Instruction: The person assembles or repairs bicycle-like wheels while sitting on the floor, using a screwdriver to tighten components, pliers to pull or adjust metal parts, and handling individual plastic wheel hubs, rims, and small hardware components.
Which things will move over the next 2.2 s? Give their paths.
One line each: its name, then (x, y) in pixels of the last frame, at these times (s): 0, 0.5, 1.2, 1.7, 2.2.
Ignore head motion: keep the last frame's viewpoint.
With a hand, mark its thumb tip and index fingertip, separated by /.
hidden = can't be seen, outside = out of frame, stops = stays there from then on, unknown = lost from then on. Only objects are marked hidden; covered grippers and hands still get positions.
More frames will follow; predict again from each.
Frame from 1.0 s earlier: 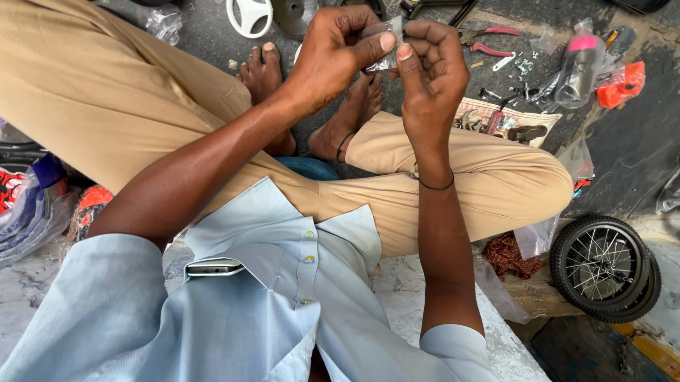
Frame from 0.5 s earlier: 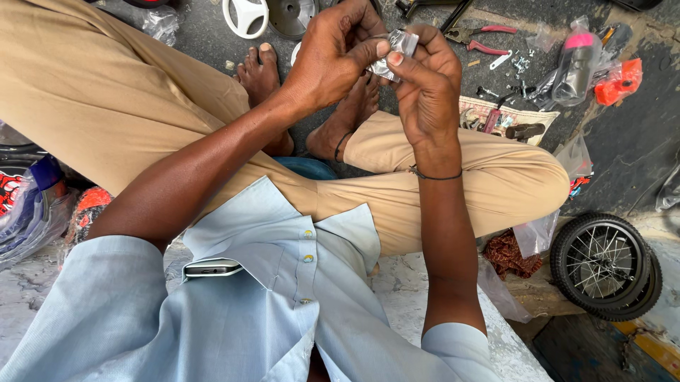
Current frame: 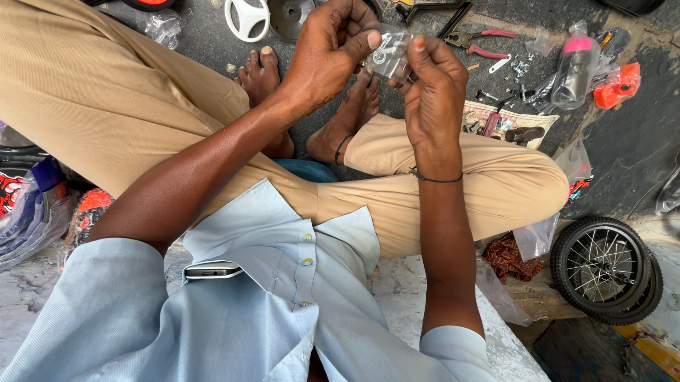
small clear plastic bag of metal hardware: (389, 54) (388, 52) (376, 48) (371, 46) (366, 35)
left hand: (380, 37)/(373, 34) (378, 38)/(372, 33) (370, 53)/(356, 52) (363, 34)/(348, 44) (370, 40)/(358, 43)
right hand: (415, 43)/(408, 46) (414, 39)/(401, 43) (409, 37)/(376, 37) (386, 39)/(376, 43) (393, 38)/(373, 32)

